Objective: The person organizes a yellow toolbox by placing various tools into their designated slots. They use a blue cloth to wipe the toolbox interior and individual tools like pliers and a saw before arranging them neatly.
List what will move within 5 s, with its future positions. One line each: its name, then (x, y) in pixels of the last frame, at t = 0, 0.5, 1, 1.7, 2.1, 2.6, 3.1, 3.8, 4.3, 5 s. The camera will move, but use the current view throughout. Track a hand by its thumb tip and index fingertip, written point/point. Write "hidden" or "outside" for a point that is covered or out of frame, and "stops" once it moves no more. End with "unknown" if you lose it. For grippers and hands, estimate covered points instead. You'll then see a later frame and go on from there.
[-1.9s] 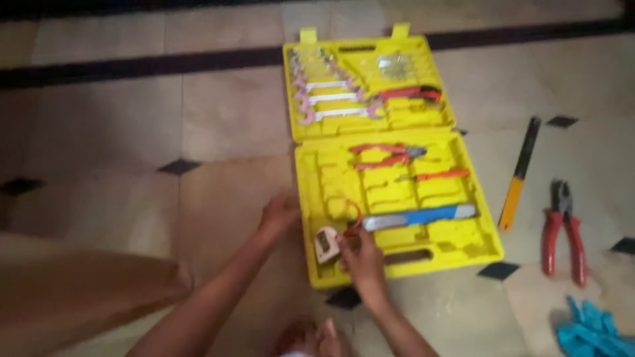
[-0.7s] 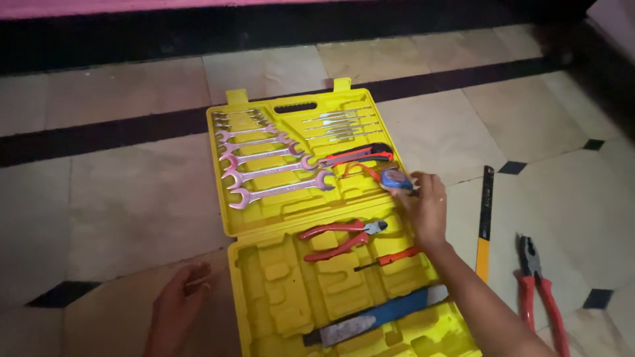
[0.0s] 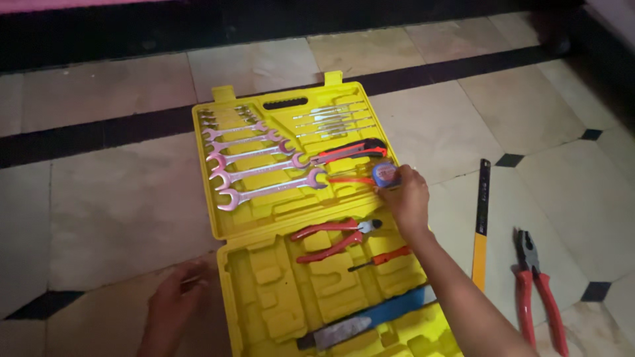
blue and white tape measure: (386, 176) (472, 241) outside outside outside outside outside (451, 352) (449, 352) outside
left hand: (201, 284)/(199, 266) (201, 296)/(202, 275) (223, 334)/(224, 307) (248, 338)/(250, 314) (251, 342)/(255, 316) (256, 342)/(260, 319) (254, 344)/(259, 321) (257, 343)/(261, 322) (249, 345)/(255, 323) (251, 349)/(258, 327)
right hand: (377, 189)/(396, 181) (473, 265)/(475, 274) outside outside outside outside outside outside outside/(460, 347) outside

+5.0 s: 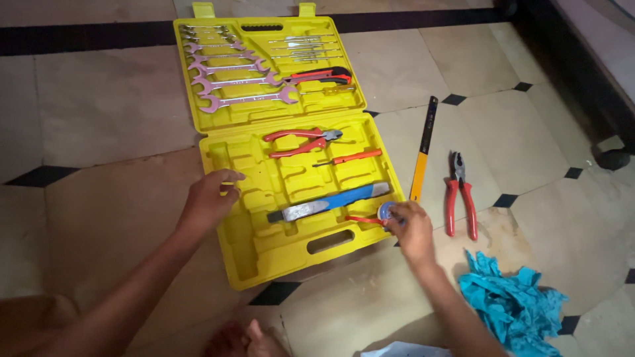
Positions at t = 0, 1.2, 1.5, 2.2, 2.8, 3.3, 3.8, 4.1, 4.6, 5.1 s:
blue and white tape measure: (388, 212) (392, 215) (403, 216) (404, 207) (402, 206) (408, 213) stops
yellow plastic toolbox: (286, 134) (286, 134) (291, 139) (288, 135) (287, 135) (291, 134) (303, 130) (299, 123) (295, 136) (300, 137)
left hand: (235, 191)/(240, 178) (227, 197)/(227, 181) (225, 193)/(211, 177) (239, 183)/(234, 179) (230, 211)/(208, 170) (237, 193)/(242, 161) (284, 168)/(297, 139) (273, 155)/(281, 126) (287, 154)/(289, 140) (419, 36)/(405, 34)
right hand: (390, 220)/(394, 209) (342, 239)/(357, 220) (363, 246)/(378, 214) (361, 239)/(375, 206) (359, 238)/(376, 204) (369, 236)/(386, 208) (368, 255)/(387, 217) (374, 252)/(381, 214) (361, 255)/(375, 222) (351, 266)/(364, 228)

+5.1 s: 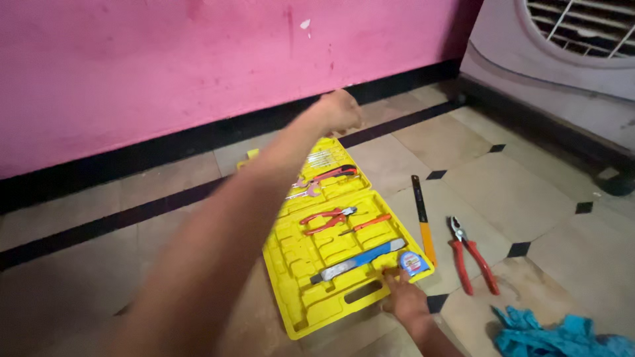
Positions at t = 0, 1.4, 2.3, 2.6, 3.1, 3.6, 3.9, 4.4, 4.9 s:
blue and white tape measure: (413, 263) (413, 263) (405, 258) (401, 256) (445, 237) (418, 249) (429, 242) (402, 258) (401, 257)
left hand: (360, 126)/(355, 127) (300, 253)/(286, 232) (297, 246)/(287, 228) stops
right hand: (381, 308)/(385, 274) (389, 308)/(389, 277) (403, 258)/(411, 246) (392, 263)/(405, 251) (461, 231)/(443, 226) (445, 235)/(418, 234) (428, 241)/(429, 228) (394, 273)/(397, 247) (395, 265)/(404, 253)

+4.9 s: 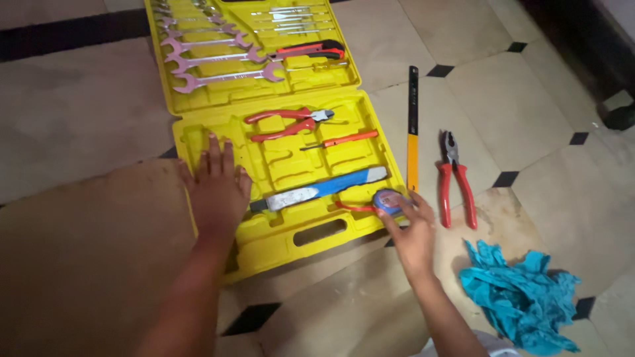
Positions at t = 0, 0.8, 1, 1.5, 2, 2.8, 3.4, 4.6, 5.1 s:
left hand: (240, 172)/(225, 141) (242, 173)/(228, 142) (241, 173)/(226, 142) (364, 211)/(366, 188) (392, 219)/(391, 191) (403, 221)/(402, 186) (396, 225)/(395, 195) (347, 217)/(353, 205) (358, 227)/(348, 198)
right hand: (380, 213)/(395, 197) (397, 212)/(407, 196) (406, 212)/(409, 200) (414, 210)/(419, 198) (413, 209)/(414, 210) (410, 207)/(409, 201) (406, 211)/(414, 205) (439, 195)/(443, 188) (405, 206)/(407, 202)

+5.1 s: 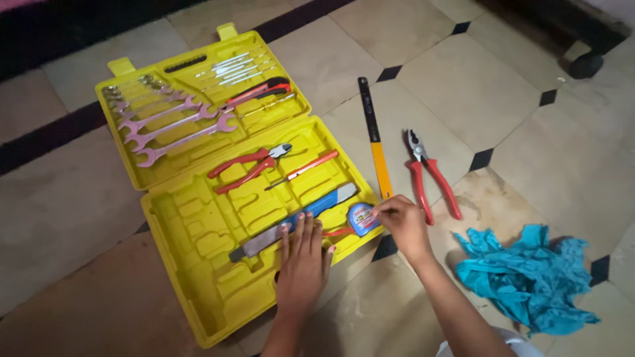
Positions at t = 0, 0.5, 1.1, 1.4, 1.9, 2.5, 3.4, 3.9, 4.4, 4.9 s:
large red-handled combination pliers: (426, 171) (426, 171) (426, 171) (426, 171) (426, 171) (426, 171) (428, 179) (425, 194) (406, 239) (331, 293)
crumpled blue cloth: (526, 277) (525, 277) (361, 204) (361, 227) (365, 214) (493, 241) (495, 227) stops
left hand: (332, 249)/(317, 223) (348, 265)/(331, 225) (351, 271)/(325, 229) (347, 274)/(329, 225) (333, 273)/(327, 238) (344, 270)/(329, 226) (341, 257)/(322, 222) (344, 262)/(325, 227) (232, 252)/(231, 236) (134, 192)/(130, 161)
right hand: (378, 214)/(379, 210) (493, 264)/(530, 238) (355, 234)/(354, 201) (359, 271)/(357, 250) (391, 239)/(384, 218) (467, 218)/(484, 204) (432, 184)/(427, 189) (429, 198)/(422, 199) (411, 257)/(406, 255) (333, 312)/(332, 310)

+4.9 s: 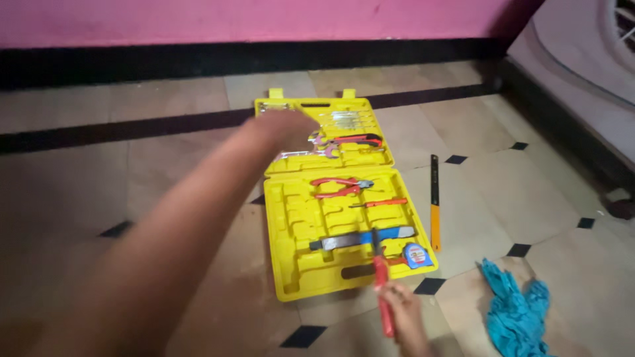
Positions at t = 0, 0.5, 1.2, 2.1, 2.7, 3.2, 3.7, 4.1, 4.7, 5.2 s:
large red-handled combination pliers: (382, 278) (348, 251) (286, 214) (304, 186) (306, 188) (316, 171) (312, 183) (313, 180) (312, 175) (309, 172)
left hand: (308, 153)/(307, 137) (307, 222)/(304, 221) (273, 227)/(276, 234) (306, 219)/(302, 216) (312, 219)/(308, 220) (309, 185)/(310, 184) (311, 186)/(312, 186) (315, 193)/(313, 193) (299, 208)/(312, 183) (291, 201)/(298, 178)
right hand: (383, 289)/(380, 290) (343, 258)/(342, 263) (297, 243)/(298, 238) (327, 219)/(330, 210) (326, 223)/(328, 216) (313, 203)/(317, 199) (318, 206)/(317, 208) (316, 204)/(314, 213) (346, 193)/(348, 182) (344, 195)/(339, 180)

